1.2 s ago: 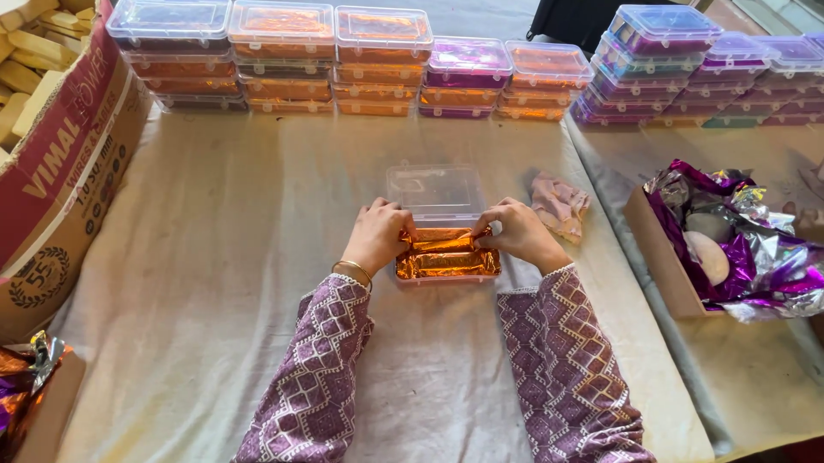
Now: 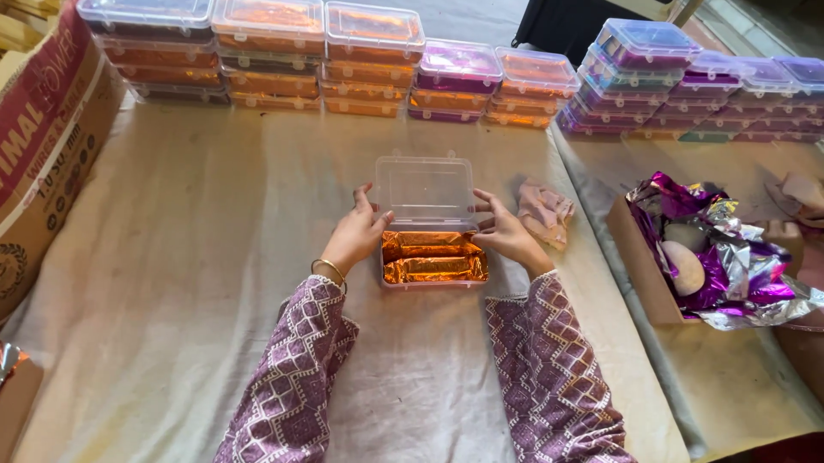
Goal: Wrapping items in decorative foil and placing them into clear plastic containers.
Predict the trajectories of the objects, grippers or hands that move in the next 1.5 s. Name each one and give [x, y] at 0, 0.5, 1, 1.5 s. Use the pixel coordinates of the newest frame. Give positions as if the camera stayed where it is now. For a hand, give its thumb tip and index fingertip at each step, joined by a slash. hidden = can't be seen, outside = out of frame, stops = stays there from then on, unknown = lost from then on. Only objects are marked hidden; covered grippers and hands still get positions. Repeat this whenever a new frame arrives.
clear plastic container with hinged lid: [430, 234] [429, 232] [430, 233] [438, 258]
left hand: [390, 211]/[365, 183] [389, 209]/[359, 178] [386, 201]/[366, 173] [400, 231]/[393, 217]
right hand: [473, 238]/[474, 189] [477, 258]/[475, 195] [478, 234]/[477, 197] [485, 244]/[476, 230]

